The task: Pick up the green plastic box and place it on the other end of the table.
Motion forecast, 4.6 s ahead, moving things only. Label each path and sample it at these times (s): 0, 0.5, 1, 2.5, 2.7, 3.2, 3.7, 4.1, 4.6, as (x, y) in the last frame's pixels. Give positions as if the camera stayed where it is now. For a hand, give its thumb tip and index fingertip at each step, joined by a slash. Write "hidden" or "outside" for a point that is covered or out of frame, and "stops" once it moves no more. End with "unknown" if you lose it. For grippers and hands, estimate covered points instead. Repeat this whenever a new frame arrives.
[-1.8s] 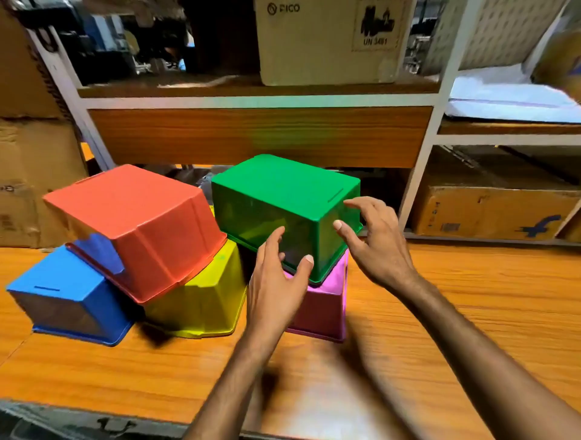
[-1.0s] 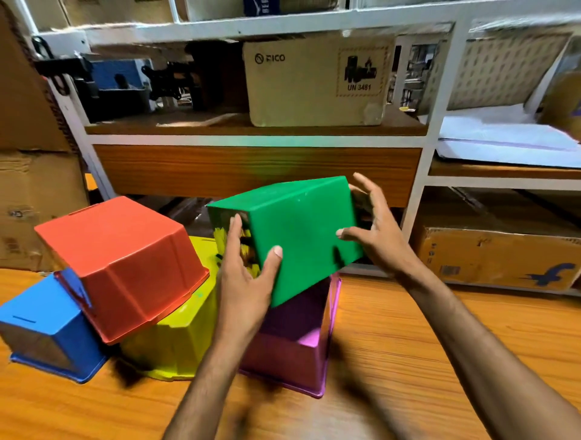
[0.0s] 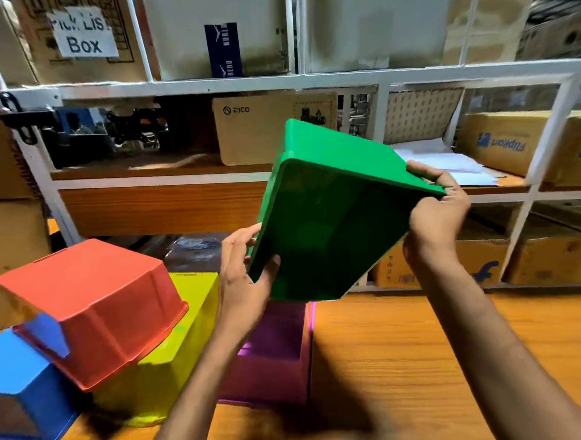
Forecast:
green plastic box: (336, 210) (334, 242) (332, 315) hidden hidden hidden outside outside outside
left hand: (277, 256)/(262, 227) (265, 238)/(261, 225) (275, 278)/(273, 272) unknown
right hand: (410, 208)/(408, 167) (397, 243)/(400, 214) (400, 321)/(401, 265) unknown

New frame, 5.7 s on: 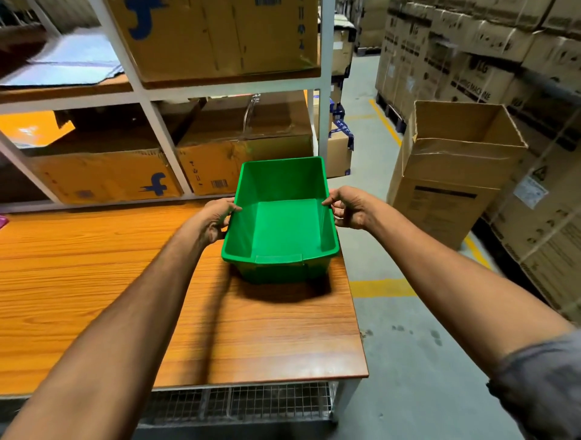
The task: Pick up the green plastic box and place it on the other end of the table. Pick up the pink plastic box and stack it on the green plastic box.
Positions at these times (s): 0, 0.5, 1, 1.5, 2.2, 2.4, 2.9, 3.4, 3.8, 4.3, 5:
green plastic box: (282, 220) (280, 220) (283, 209) stops
pink plastic box: (3, 221) (3, 221) (3, 221) (3, 221) (3, 221) (3, 221) (3, 221) (3, 221) (3, 221) (3, 221) outside
left hand: (238, 213)/(246, 202) (234, 211)/(242, 201) (219, 211)/(213, 199) (238, 340)/(231, 318) outside outside outside outside outside outside outside
right hand: (326, 209)/(322, 197) (321, 206)/(317, 197) (337, 207)/(333, 193) (312, 324)/(303, 297) outside outside outside outside outside outside outside

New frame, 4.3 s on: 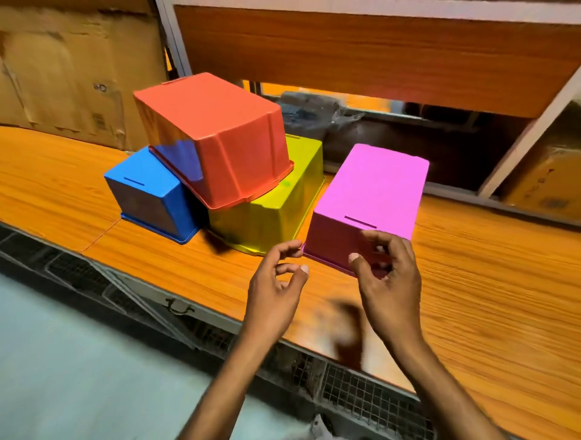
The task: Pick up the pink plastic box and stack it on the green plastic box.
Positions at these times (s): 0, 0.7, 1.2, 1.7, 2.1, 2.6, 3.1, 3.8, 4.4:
pink plastic box: (370, 204) (376, 206) (415, 192) (435, 217) (417, 222) (391, 237) (389, 262) (423, 252) (459, 393)
left hand: (304, 267)/(301, 242) (331, 219)/(322, 189) (331, 109)/(348, 100) (348, 192)/(356, 173) (353, 186)/(361, 166) (345, 208)/(352, 193) (352, 218)/(357, 221) (374, 244)/(376, 221) (388, 355)/(400, 323)
right hand: (354, 258)/(363, 237) (380, 248)/(425, 207) (470, 172)/(529, 118) (560, 176)/outside (472, 264)/(497, 223) (466, 257)/(492, 218) (488, 232)/(490, 221) (521, 328)/(555, 283) outside

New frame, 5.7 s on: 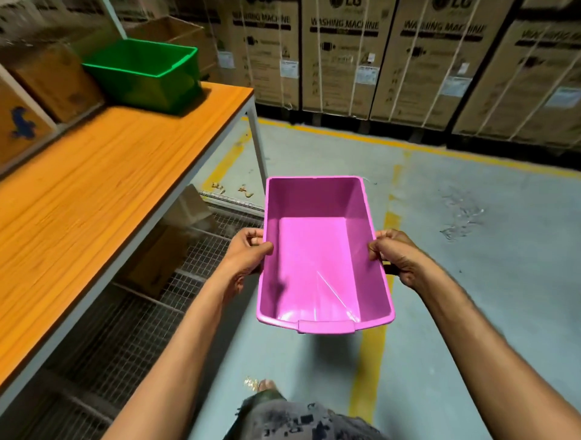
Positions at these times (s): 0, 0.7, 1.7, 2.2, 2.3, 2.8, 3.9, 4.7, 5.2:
pink plastic box: (322, 254) (298, 119) outside outside outside outside (150, 41) (152, 50) (151, 37)
left hand: (268, 249)/(271, 237) (258, 108)/(258, 106) (216, 7)/outside outside outside outside (119, 41)/(116, 47) (126, 55)/(125, 61) (112, 36)/(122, 39)
right hand: (374, 254)/(371, 243) (334, 106)/(338, 98) outside outside outside outside (168, 24)/(161, 26) (172, 37)/(165, 38) (166, 18)/(160, 17)

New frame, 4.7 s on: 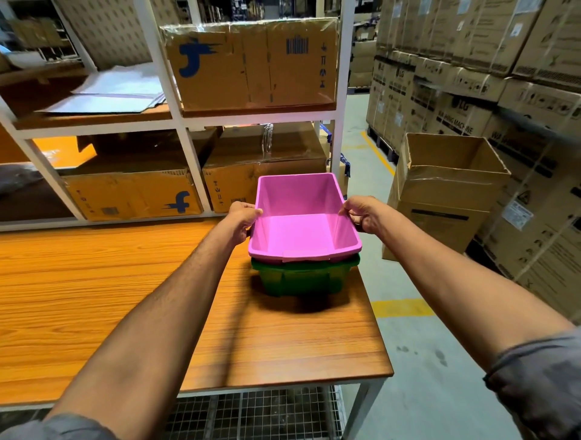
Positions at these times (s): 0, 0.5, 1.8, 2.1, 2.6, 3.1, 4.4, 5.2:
pink plastic box: (301, 218) (305, 209) (296, 156) (295, 120) (298, 107) (295, 113) (304, 201) (303, 214)
left hand: (261, 211)/(262, 212) (258, 190)/(264, 198) (284, 75)/(281, 43) (256, 88)/(246, 51) (242, 125)/(218, 114) (225, 105)/(228, 101) (261, 183)/(259, 182) (260, 205)/(262, 203)
right hand: (342, 218)/(340, 210) (350, 198)/(344, 192) (330, 84)/(331, 70) (356, 89)/(357, 76) (353, 107)/(361, 97) (356, 112)/(354, 101) (347, 183)/(341, 180) (343, 203)/(343, 203)

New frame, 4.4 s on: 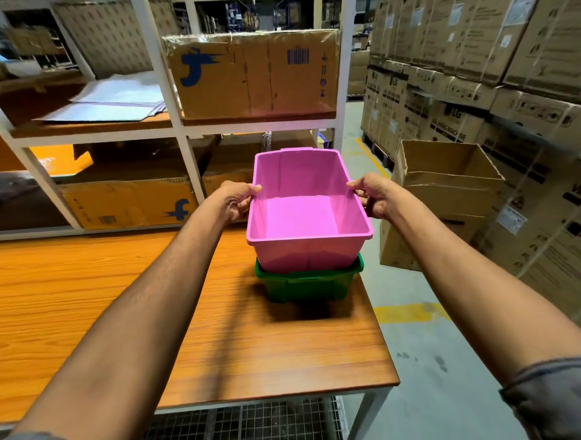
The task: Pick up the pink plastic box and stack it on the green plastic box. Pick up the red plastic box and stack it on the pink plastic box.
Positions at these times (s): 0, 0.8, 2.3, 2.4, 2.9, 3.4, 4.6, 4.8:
pink plastic box: (306, 209) (305, 221) (266, 244) (266, 244) hidden hidden hidden hidden
left hand: (263, 191)/(261, 190) (262, 213)/(263, 211) outside/(5, 430) outside outside outside outside outside
right hand: (348, 191)/(343, 188) (345, 211)/(344, 210) (132, 399)/(142, 366) outside/(78, 405) outside outside outside outside

